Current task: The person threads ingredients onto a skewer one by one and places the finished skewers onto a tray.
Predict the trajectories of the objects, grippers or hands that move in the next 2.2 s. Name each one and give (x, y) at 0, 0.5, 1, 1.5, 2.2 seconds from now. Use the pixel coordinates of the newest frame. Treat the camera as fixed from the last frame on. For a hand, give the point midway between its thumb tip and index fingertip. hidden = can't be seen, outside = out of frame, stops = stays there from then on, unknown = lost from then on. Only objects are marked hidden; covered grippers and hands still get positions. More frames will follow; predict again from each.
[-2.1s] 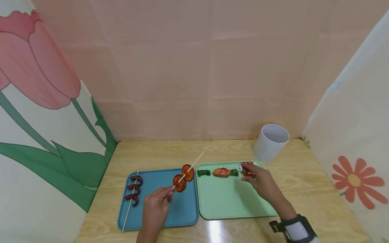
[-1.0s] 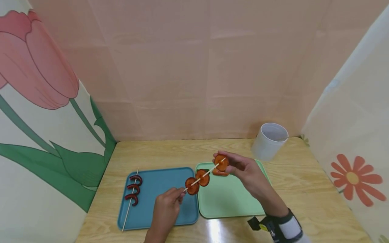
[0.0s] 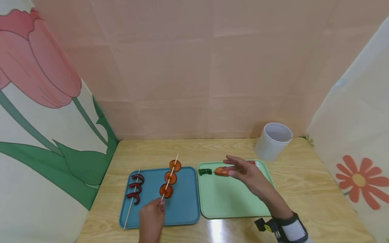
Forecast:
wooden skewer: (170, 180) (154, 194) stops
round orange slice: (166, 191) (153, 201) stops
round orange slice: (171, 178) (156, 189) stops
round orange slice: (175, 165) (157, 179) stops
wooden skewer: hidden hidden hidden (282, 142) (296, 134)
left hand: (173, 203) (163, 214) (160, 214) (160, 213) (160, 210)
right hand: (237, 164) (242, 177) (254, 170) (301, 144) (314, 129)

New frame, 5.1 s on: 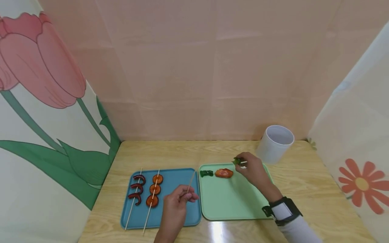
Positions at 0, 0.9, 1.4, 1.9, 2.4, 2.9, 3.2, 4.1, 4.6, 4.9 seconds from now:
wooden skewer: (193, 176) (207, 175) (209, 174) (208, 174) (206, 176) (205, 175) (197, 172) (194, 171) (198, 177) (207, 177)
green pepper piece: (238, 162) (221, 159) (221, 162) (220, 166) (206, 177) (197, 185) (192, 185) (188, 185) (193, 189) (200, 193)
orange chicken wing: (224, 173) (224, 173) (224, 173) (224, 173) (224, 173) (224, 173) (224, 173) (222, 171) (224, 150) (229, 141)
left hand: (204, 192) (203, 197) (200, 195) (200, 194) (203, 191) (204, 190) (201, 190) (199, 189) (206, 195) (211, 200)
right hand: (246, 162) (231, 159) (232, 163) (230, 166) (216, 179) (207, 186) (219, 175) (235, 173) (233, 148) (239, 136)

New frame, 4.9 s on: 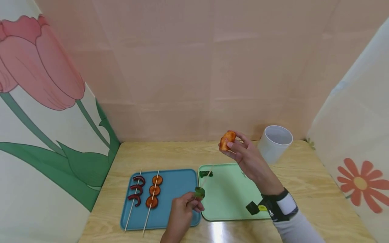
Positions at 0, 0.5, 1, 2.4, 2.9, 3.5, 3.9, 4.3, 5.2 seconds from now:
wooden skewer: (206, 178) (206, 178) (206, 177) (207, 176) (203, 170) (194, 172) (192, 171) (193, 171) (197, 176)
green pepper piece: (199, 193) (199, 193) (200, 192) (200, 191) (200, 181) (191, 181) (189, 181) (190, 181) (192, 188)
orange chicken wing: (227, 141) (226, 141) (227, 140) (225, 143) (206, 162) (196, 165) (193, 164) (194, 164) (198, 172)
green pepper piece: (206, 174) (206, 174) (206, 174) (206, 174) (206, 174) (206, 174) (204, 174) (204, 174) (215, 141)
left hand: (211, 200) (211, 200) (210, 200) (211, 199) (212, 191) (205, 190) (202, 190) (202, 190) (204, 198)
right hand: (238, 137) (237, 137) (238, 135) (233, 142) (212, 165) (216, 168) (214, 175) (214, 173) (224, 139)

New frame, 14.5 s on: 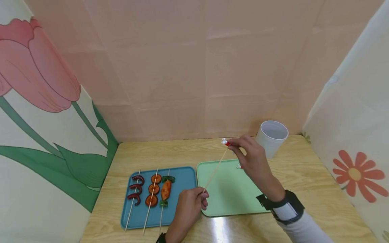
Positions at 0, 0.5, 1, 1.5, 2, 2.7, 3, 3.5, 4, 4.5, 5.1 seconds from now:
wooden skewer: (215, 170) (214, 170) (208, 164) (199, 160) (196, 159) (196, 159) (198, 160) (213, 168) (212, 169) (209, 169) (209, 164)
red and white crab stick: (229, 144) (223, 147) (201, 171) (195, 175) (192, 174) (192, 172) (194, 174) (204, 182) (204, 183) (202, 181) (202, 178)
red and white crab stick: (245, 166) (245, 166) (245, 166) (245, 166) (245, 166) (242, 167) (239, 162) (226, 142) (222, 144) (210, 157) (202, 166)
left hand: (219, 196) (218, 194) (214, 186) (208, 185) (205, 184) (205, 183) (207, 185) (214, 193) (213, 194) (212, 191) (211, 188)
right hand: (239, 146) (234, 149) (212, 173) (246, 165) (257, 166) (255, 167) (251, 163) (239, 144) (236, 147) (224, 159) (217, 169)

